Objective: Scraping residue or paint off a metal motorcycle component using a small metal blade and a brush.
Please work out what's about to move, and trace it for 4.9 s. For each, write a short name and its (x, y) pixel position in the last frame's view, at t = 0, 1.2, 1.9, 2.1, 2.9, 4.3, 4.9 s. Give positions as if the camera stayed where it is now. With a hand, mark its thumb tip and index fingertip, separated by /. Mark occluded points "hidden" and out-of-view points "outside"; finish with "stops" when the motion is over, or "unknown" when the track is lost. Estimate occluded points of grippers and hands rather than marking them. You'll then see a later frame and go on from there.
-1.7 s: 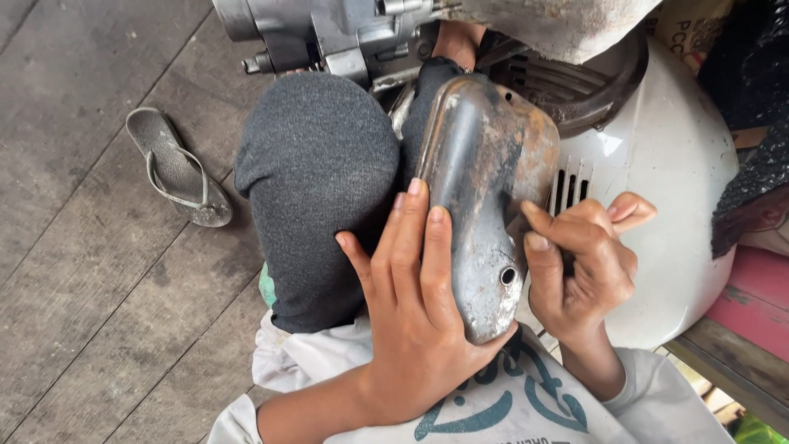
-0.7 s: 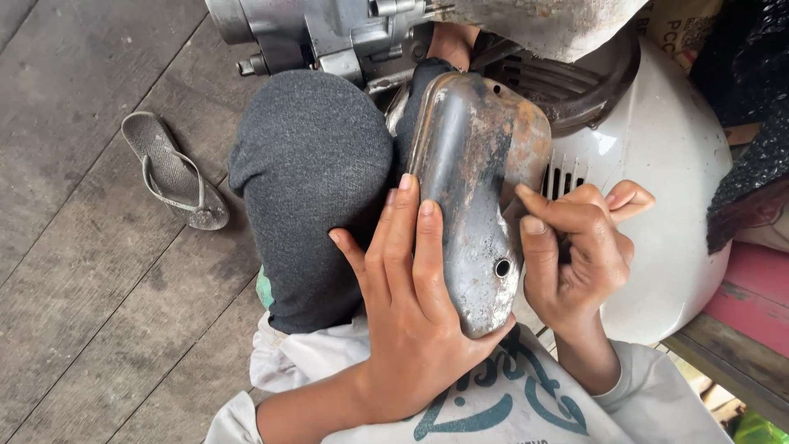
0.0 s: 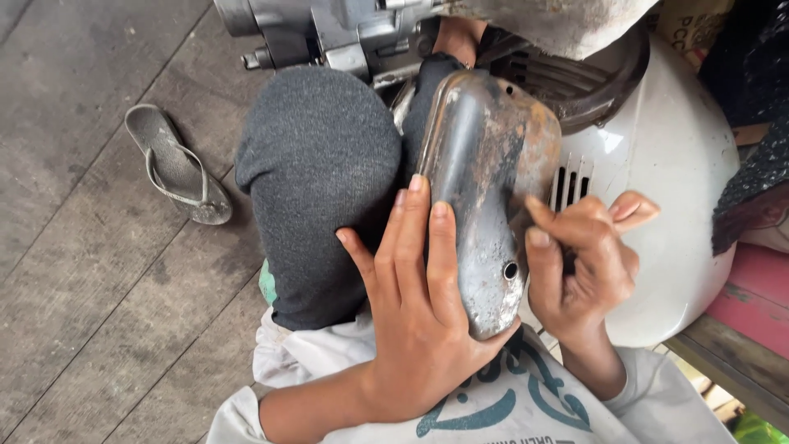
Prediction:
small metal scraper blade: (540, 227) (537, 225) (541, 231) (538, 227) (537, 244) (540, 227) (540, 239)
right hand: (534, 217)/(531, 218) (528, 219)/(523, 212) (529, 224)/(524, 220) (529, 221)/(524, 216) (530, 235)/(526, 232) (532, 220)/(528, 219) (530, 230)/(527, 233)

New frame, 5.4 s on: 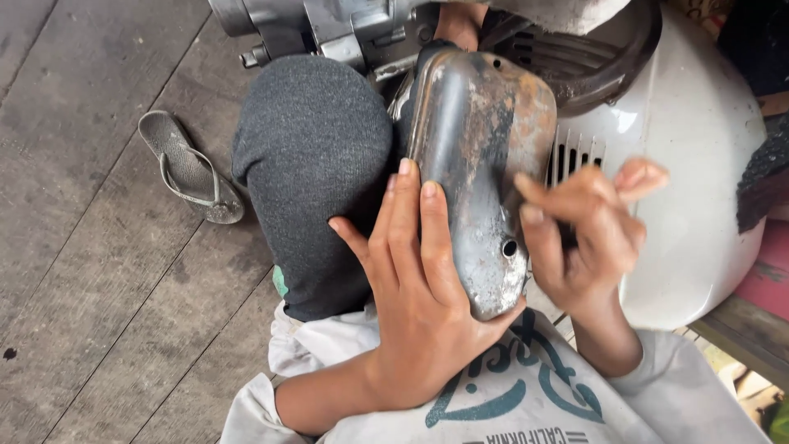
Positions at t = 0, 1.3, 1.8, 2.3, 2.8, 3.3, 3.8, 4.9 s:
small metal scraper blade: (535, 205) (535, 220) (532, 200) (538, 211) (534, 203) (542, 222) (646, 220) (619, 176)
left hand: (532, 281)/(434, 190) (526, 271)/(437, 184) (524, 275)/(438, 181) (528, 264)/(438, 182) (527, 267)/(439, 185) (531, 263)/(439, 183) (537, 282)/(435, 189) (519, 267)/(433, 183)
right hand: (526, 203)/(522, 207) (523, 215)/(517, 205) (519, 192)/(512, 185) (528, 203)/(524, 198) (525, 197)/(518, 196) (532, 211)/(527, 212) (660, 208)/(659, 204) (633, 167)/(625, 167)

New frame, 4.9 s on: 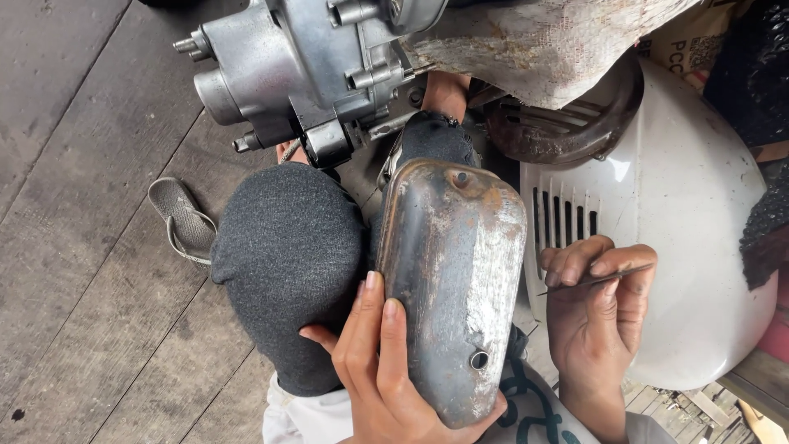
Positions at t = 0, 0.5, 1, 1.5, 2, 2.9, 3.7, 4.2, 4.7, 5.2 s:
rusty metal motorcycle cover: (451, 290) (455, 291) (457, 286) (456, 290) (459, 279) (455, 270) (457, 265) stops
small metal scraper blade: (594, 281) (581, 302) (569, 318) (522, 319) (514, 315) (519, 308) (520, 320) (514, 314) (513, 311) (517, 324)
left hand: (497, 368)/(398, 302) (515, 382)/(404, 304) (471, 339)/(414, 306) (515, 370)/(402, 308) (514, 371)/(404, 302) (508, 348)/(406, 296) (509, 340)/(408, 291) (506, 338)/(406, 292) (507, 346)/(414, 288) (508, 343)/(416, 289)
right hand: (607, 276)/(601, 270) (585, 297)/(597, 280) (581, 300)/(594, 287) (502, 321)/(493, 319) (504, 315)/(505, 303) (511, 312)/(526, 305) (514, 316)/(532, 311) (509, 315)/(525, 308) (507, 311)/(521, 305) (509, 320)/(525, 322)

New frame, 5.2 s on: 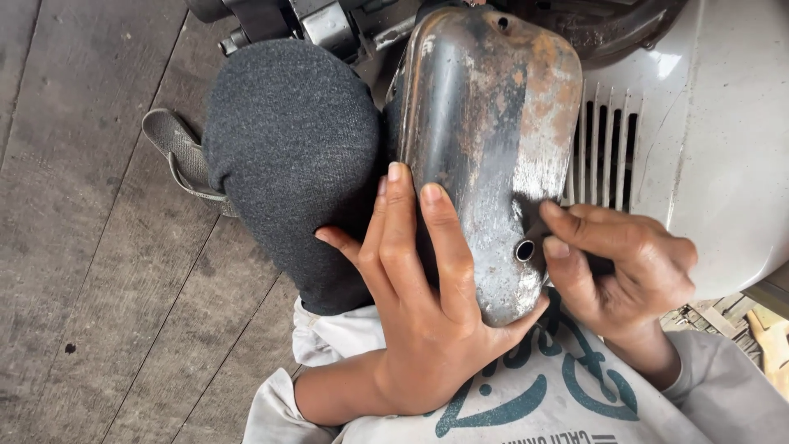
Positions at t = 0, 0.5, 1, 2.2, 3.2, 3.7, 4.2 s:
small metal scraper blade: (560, 237) (560, 216) (555, 232) (561, 213) (559, 212) (557, 232) (552, 216)
left hand: (549, 257)/(442, 191) (557, 265)/(450, 192) (560, 278)/(444, 193) (560, 272)/(448, 189) (559, 270)/(447, 186) (553, 265)/(452, 183) (555, 263)/(444, 179)
right hand: (550, 233)/(569, 233) (549, 217)/(569, 213) (543, 229)/(560, 213) (552, 216)/(572, 207) (542, 215)/(561, 200) (544, 220)/(561, 216) (539, 213)/(555, 210)

